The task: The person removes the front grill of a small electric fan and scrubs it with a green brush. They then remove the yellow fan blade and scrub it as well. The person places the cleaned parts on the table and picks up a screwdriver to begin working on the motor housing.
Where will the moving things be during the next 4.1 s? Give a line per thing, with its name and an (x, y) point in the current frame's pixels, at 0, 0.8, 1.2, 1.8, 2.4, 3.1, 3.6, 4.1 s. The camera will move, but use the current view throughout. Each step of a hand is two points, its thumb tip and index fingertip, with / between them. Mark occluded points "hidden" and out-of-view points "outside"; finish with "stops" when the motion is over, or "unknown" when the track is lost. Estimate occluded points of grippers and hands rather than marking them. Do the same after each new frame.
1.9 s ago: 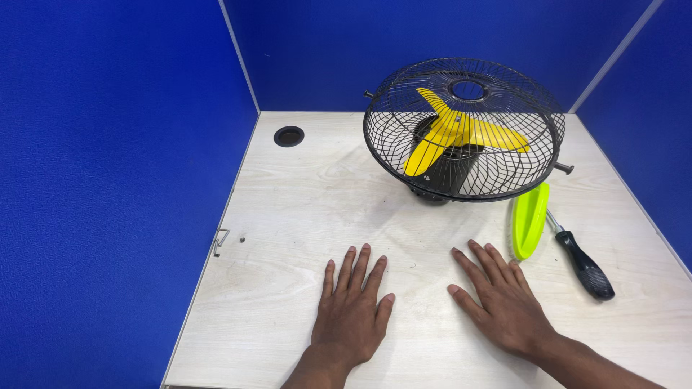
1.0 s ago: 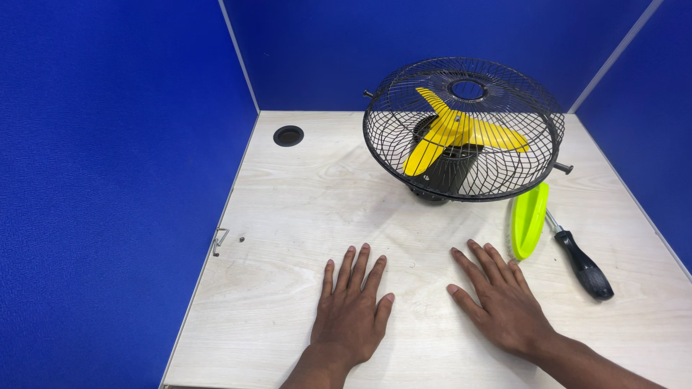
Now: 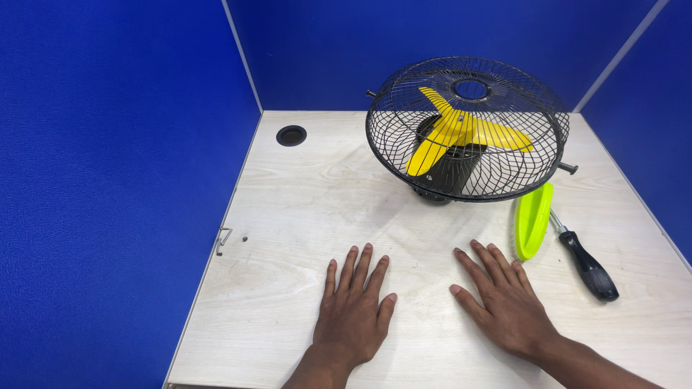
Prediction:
black wire front fan grill: (471, 95) (471, 95) (471, 95) (471, 95) (471, 95) (471, 95) (479, 91) (478, 82)
left hand: (393, 298)/(384, 262) (394, 297)/(384, 261) (393, 295)/(384, 257) (392, 292)/(381, 260) (382, 241)/(368, 216) (376, 154)/(360, 155) (411, 126)/(373, 125) (417, 125)/(372, 122)
right hand: (455, 292)/(458, 250) (456, 291)/(458, 250) (455, 291)/(458, 249) (454, 288)/(456, 248) (473, 259)/(477, 232) (564, 204)/(551, 187) (573, 115)/(552, 123) (574, 108)/(567, 113)

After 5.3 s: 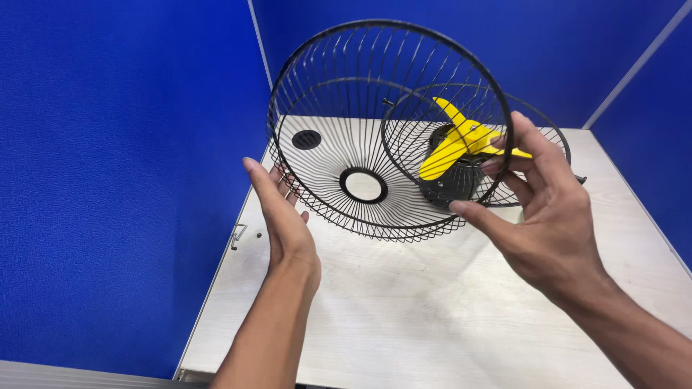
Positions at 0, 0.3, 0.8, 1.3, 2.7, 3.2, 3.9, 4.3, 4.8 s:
black wire front fan grill: (368, 179) (355, 215) (355, 265) (350, 273) (376, 268) (377, 268) (381, 262) (380, 262) (375, 251)
green scrub brush: (550, 224) (550, 224) (550, 224) (550, 224) (529, 229) (499, 245) (423, 261) (415, 268) (423, 252)
left hand: (249, 168)/(273, 171) (230, 191)/(272, 202) (230, 215)/(290, 238) (270, 253)/(285, 246) (305, 259)/(324, 256) (306, 263)/(325, 260) (316, 259)/(336, 264) (316, 258)/(332, 256) (314, 255)/(326, 252)
right hand: (457, 211)/(510, 117) (437, 240)/(475, 172) (440, 282)/(444, 251) (489, 293)/(454, 265) (525, 256)/(556, 219) (493, 266)/(514, 231) (427, 291)/(425, 240) (417, 298)/(420, 250) (423, 284)/(423, 236)

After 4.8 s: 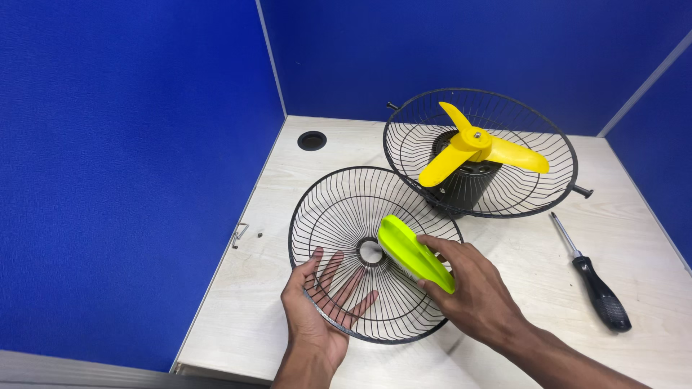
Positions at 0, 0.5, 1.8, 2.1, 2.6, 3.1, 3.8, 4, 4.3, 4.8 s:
black wire front fan grill: (371, 252) (361, 252) (356, 249) (357, 252) (365, 251) (366, 239) (354, 224) (355, 222) (356, 224) (349, 225)
green scrub brush: (415, 254) (407, 247) (366, 257) (389, 229) (348, 242) (348, 244) (331, 257) (337, 255) (323, 245) (334, 246)
left hand: (308, 254)/(322, 251) (305, 264)/(314, 250) (300, 260)/(312, 242) (301, 263)/(317, 247) (304, 255)/(319, 240) (310, 252)/(325, 237) (319, 252)/(338, 236) (320, 255)/(335, 237) (318, 248)/(340, 234) (300, 233)/(324, 226)
right hand: (417, 285)/(419, 238) (411, 274)/(418, 228) (376, 293)/(379, 235) (394, 263)/(410, 211) (361, 279)/(369, 217) (360, 283)/(370, 210) (351, 303)/(343, 218) (357, 301)/(343, 214) (345, 290)/(337, 206) (347, 289)/(345, 208)

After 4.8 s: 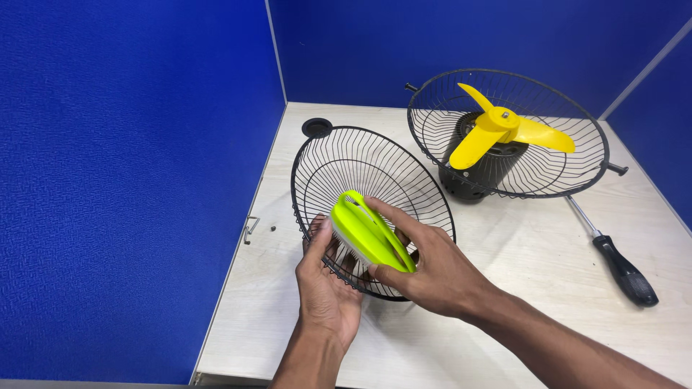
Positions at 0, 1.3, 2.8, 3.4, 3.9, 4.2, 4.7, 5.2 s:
black wire front fan grill: (370, 213) (371, 219) (368, 231) (371, 234) (378, 238) stops
green scrub brush: (371, 233) (366, 247) (382, 246) (381, 246) (379, 248) (378, 240) (387, 243) (386, 248)
left hand: (323, 221)/(341, 214) (317, 221)/(343, 227) (300, 221)/(332, 231) (321, 239)/(337, 239) (314, 224)/(343, 232) (323, 232)/(348, 238) (333, 234)/(352, 230) (331, 228)/(348, 233)
right hand: (373, 278)/(365, 195) (361, 278)/(354, 214) (384, 270)/(372, 217) (382, 269)/(370, 216) (384, 273)/(367, 220) (378, 266)/(372, 215) (386, 274)/(382, 222) (388, 281)/(380, 231)

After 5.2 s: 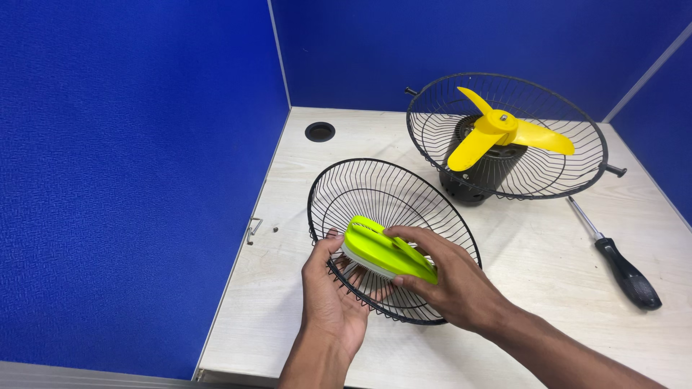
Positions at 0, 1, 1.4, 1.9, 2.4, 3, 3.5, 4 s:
black wire front fan grill: (385, 242) (401, 255) stops
green scrub brush: (388, 252) (397, 243) (398, 241) (398, 243) (399, 244) (397, 244) (397, 262) (401, 273)
left hand: (333, 233)/(351, 238) (371, 235)/(338, 202) (381, 226)/(358, 208) (369, 219)/(364, 202) (373, 218)/(367, 205) (370, 216)/(363, 213) (373, 220)/(374, 214) (384, 226)/(386, 223)
right hand: (390, 285)/(382, 235) (394, 275)/(402, 213) (393, 275)/(405, 202) (393, 259)/(408, 204) (393, 261)/(411, 206) (390, 268)/(399, 211) (409, 234)/(392, 238) (409, 241)/(398, 236)

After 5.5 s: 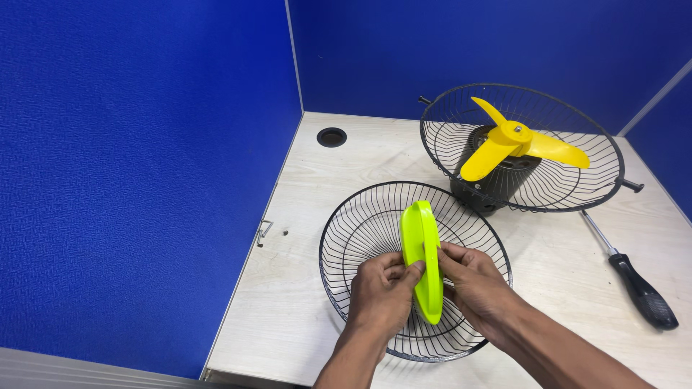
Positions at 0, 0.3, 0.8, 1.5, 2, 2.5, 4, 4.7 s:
black wire front fan grill: (413, 269) (413, 269) (413, 269) (413, 269) (413, 269) (413, 269) (429, 277) (428, 273)
green scrub brush: (423, 260) (429, 258) (417, 251) (427, 246) (406, 255) (410, 253) (406, 267) (405, 263)
left hand: (419, 267)/(412, 261) (431, 277)/(414, 254) (420, 270)/(400, 248) (438, 287)/(413, 254) (404, 221)/(370, 247) (410, 226)/(392, 245) (370, 247)/(382, 256) (362, 237)/(388, 255)
right hand: (431, 249)/(413, 253) (441, 244)/(420, 248) (432, 254)/(414, 257) (413, 246)/(425, 226) (399, 286)/(401, 248) (397, 278)/(406, 240) (394, 289)/(401, 247) (394, 286)/(405, 245)

